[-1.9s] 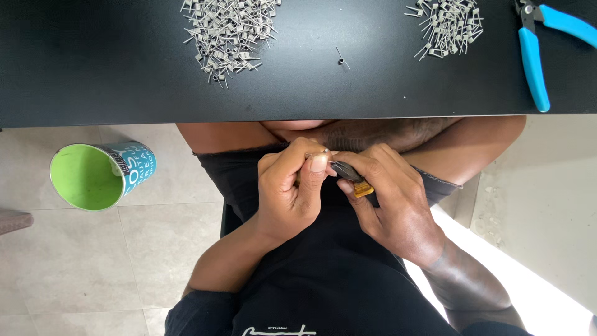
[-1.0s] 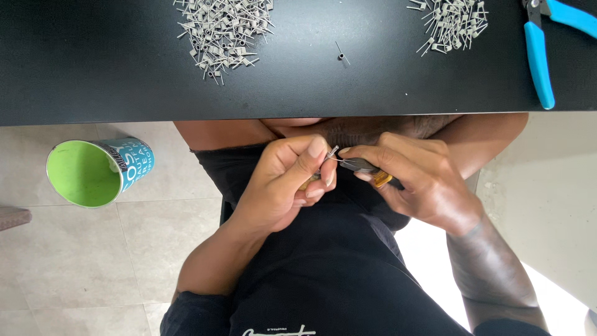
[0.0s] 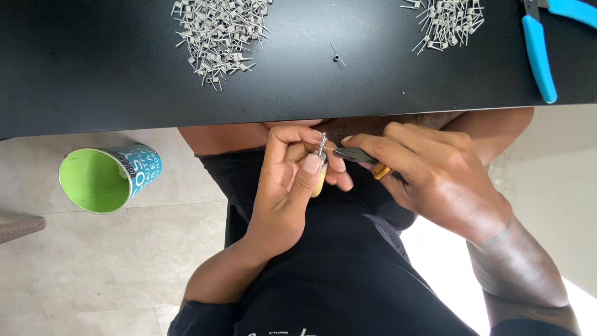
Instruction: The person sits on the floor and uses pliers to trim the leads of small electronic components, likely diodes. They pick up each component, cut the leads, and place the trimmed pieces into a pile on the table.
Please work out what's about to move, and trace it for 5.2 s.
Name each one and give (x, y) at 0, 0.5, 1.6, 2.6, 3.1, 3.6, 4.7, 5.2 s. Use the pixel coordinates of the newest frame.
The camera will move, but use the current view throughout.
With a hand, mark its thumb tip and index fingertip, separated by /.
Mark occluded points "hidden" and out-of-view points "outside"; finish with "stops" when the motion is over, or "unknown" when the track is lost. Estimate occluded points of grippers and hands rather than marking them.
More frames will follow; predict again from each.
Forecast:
yellow and black handled pliers: (377, 166) (367, 184) (343, 197) (353, 216) (339, 217) (332, 229) (389, 219) (337, 193)
yellow-handled metal rod tool: (320, 173) (305, 179) (285, 216) (291, 224) (291, 221) (268, 239) (275, 182) (310, 161)
small wire coil with two leads: (323, 143) (305, 178) (283, 214) (289, 221) (289, 217) (268, 234) (289, 168) (309, 165)
left hand: (315, 158)/(318, 144) (301, 173)/(297, 165) (278, 211)/(276, 204) (283, 224)/(286, 214) (276, 218)/(284, 213) (263, 228)/(264, 228) (292, 157)/(292, 174) (308, 156)/(303, 174)
right hand: (373, 147)/(354, 140) (381, 150)/(346, 147) (344, 170)/(310, 164) (372, 186)/(337, 174) (354, 191)/(314, 179) (328, 225)/(309, 190) (365, 212)/(348, 198) (320, 200)/(313, 174)

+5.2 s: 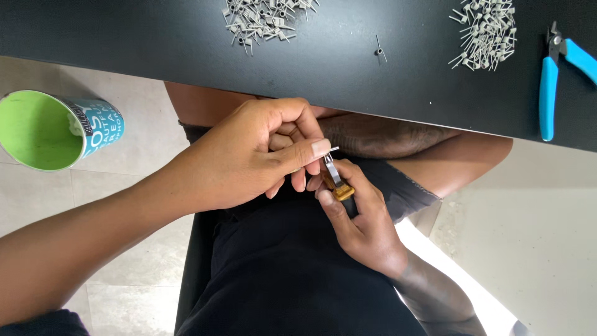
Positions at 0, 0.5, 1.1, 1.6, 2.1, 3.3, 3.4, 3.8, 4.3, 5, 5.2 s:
yellow and black handled pliers: (341, 189) (337, 189) (340, 192) (443, 173) (490, 170) (444, 188) (441, 189) (376, 181) (350, 180) (357, 180) (361, 184)
yellow-handled metal rod tool: (330, 150) (328, 148) (324, 155) (377, 140) (315, 165) (334, 178) (337, 178) (302, 156) (298, 157) (294, 157) (296, 164)
small wire coil with two leads: (327, 154) (326, 151) (319, 158) (372, 143) (420, 83) hidden hidden hidden hidden hidden hidden
small wire coil with two leads: (379, 51) (379, 51) (379, 51) (379, 51) (379, 51) (386, 165) (386, 167) (342, 138) (332, 142) (329, 145) (334, 150)
left hand: (329, 144)/(320, 162) (325, 145)/(312, 161) (317, 149)/(307, 165) (372, 133)/(353, 149) (364, 156)/(351, 166) (370, 193)/(389, 151) (369, 191)/(388, 154) (334, 159)/(336, 137) (330, 156)/(330, 145) (318, 150)/(321, 139) (328, 160)/(326, 160)
right hand: (322, 193)/(320, 165) (318, 191)/(318, 166) (322, 192)/(317, 167) (409, 173)/(406, 144) (479, 132)/(491, 137) (382, 169)/(398, 162) (379, 171)/(400, 169) (364, 182)/(372, 154) (331, 176)/(331, 149) (339, 173)/(337, 156) (339, 179)/(336, 163)

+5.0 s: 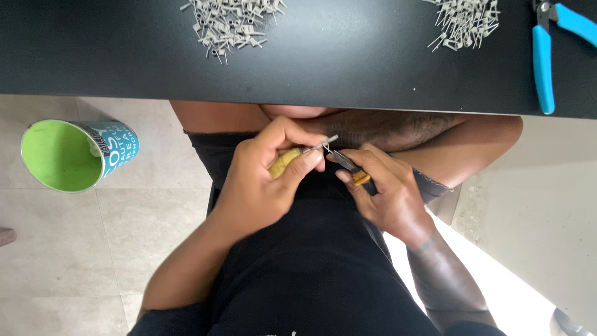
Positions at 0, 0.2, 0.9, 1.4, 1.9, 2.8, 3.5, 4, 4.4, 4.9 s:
yellow and black handled pliers: (358, 175) (362, 179) (359, 187) (367, 192) (379, 235) (363, 190) (373, 185) (380, 182) (371, 181) (374, 170)
yellow-handled metal rod tool: (291, 160) (294, 166) (291, 171) (295, 174) (328, 277) (302, 184) (334, 155) (315, 189) (316, 179) (322, 174)
small wire coil with two leads: (326, 144) (330, 148) (327, 158) (335, 166) (332, 273) (334, 159) (334, 157) (337, 165) (328, 155) (326, 146)
left hand: (313, 150)/(316, 139) (324, 159)/(323, 159) (321, 152)/(316, 169) (324, 157)/(322, 169) (332, 275)/(313, 306) (328, 158)/(334, 173) (323, 153)/(325, 180) (334, 154)/(332, 197) (321, 151)/(321, 172) (321, 159)/(320, 146)
right hand: (340, 170)/(336, 154) (340, 175)/(335, 160) (338, 178)/(337, 166) (358, 181)/(355, 167) (377, 232)/(349, 221) (345, 183)/(339, 164) (354, 174)/(347, 160) (367, 171)/(351, 163) (370, 159)/(349, 155) (368, 150)/(355, 146)

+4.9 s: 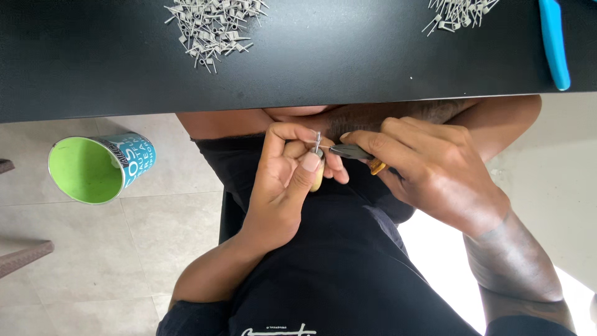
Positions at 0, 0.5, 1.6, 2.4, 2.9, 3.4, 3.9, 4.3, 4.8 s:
yellow and black handled pliers: (372, 162) (357, 194) (337, 192) (343, 208) (335, 211) (333, 225) (330, 240) (377, 211) (346, 190)
yellow-handled metal rod tool: (317, 171) (294, 191) (278, 212) (287, 219) (286, 220) (269, 239) (277, 269) (303, 194) (321, 155)
small wire coil with two leads: (318, 143) (294, 191) (279, 209) (285, 213) (285, 213) (271, 231) (279, 260) (304, 195) (322, 159)
left hand: (313, 156)/(314, 143) (292, 189)/(287, 182) (272, 210)/(273, 204) (274, 217)/(280, 208) (269, 215)/(275, 211) (261, 224)/(261, 227) (274, 253)/(274, 252) (299, 194)/(304, 197) (319, 153)/(307, 172)
right hand: (365, 143)/(350, 139) (353, 193)/(335, 154) (328, 166)/(305, 160) (357, 182)/(324, 168) (345, 187)/(312, 173) (330, 205)/(306, 184) (337, 199)/(316, 204) (363, 202)/(344, 180) (331, 199)/(325, 169)

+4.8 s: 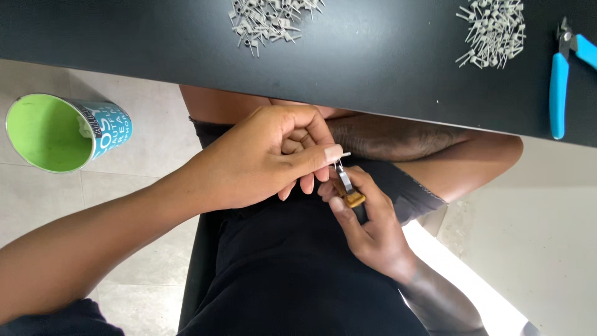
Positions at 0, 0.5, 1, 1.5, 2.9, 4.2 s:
yellow and black handled pliers: (352, 195) (348, 191) (345, 194) (351, 196) (339, 47) (389, 83)
yellow-handled metal rod tool: (343, 155) (340, 155) (333, 160) (331, 163) (330, 202) (321, 185)
small wire coil with two leads: (338, 160) (336, 159) (330, 163) (325, 167) hidden hidden
left hand: (342, 153)/(325, 169) (337, 154)/(320, 168) (329, 157)/(315, 170) (326, 159)/(309, 172) (363, 208)/(345, 219) (362, 199)/(356, 205)
right hand: (335, 202)/(333, 171) (330, 194)/(325, 171) (325, 196)/(322, 172) (333, 196)/(330, 173) (363, 37)/(327, 11) (403, 86)/(386, 64)

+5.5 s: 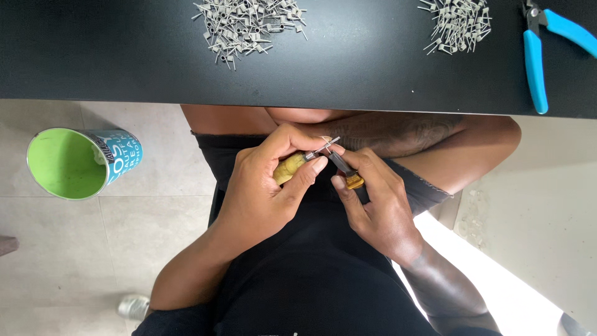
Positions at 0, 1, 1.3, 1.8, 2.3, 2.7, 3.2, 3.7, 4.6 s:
yellow and black handled pliers: (352, 178) (362, 178) (361, 178) (362, 187) (396, 241) (382, 238) (390, 188) (360, 190) (377, 184)
yellow-handled metal rod tool: (294, 165) (334, 141) (319, 159) (297, 166) (314, 223) (329, 276) hidden hidden (316, 187)
small wire coil with two leads: (327, 145) (331, 144) (331, 149) (334, 157) (338, 260) (332, 270) (332, 161) (334, 159) (336, 164)
left hand: (322, 161)/(323, 148) (319, 156)/(329, 145) (319, 151)/(321, 158) (327, 151)/(329, 176) (344, 238)/(348, 263) (332, 263)/(319, 286) (327, 161)/(344, 172) (327, 159)/(331, 169) (337, 159)/(328, 202)
right hand: (336, 176)/(331, 150) (342, 176)/(334, 164) (341, 178)/(338, 161) (345, 180)/(345, 167) (397, 227)/(368, 215) (376, 208)/(354, 209) (368, 187)/(369, 166) (343, 179)/(336, 160) (363, 179)/(348, 169)

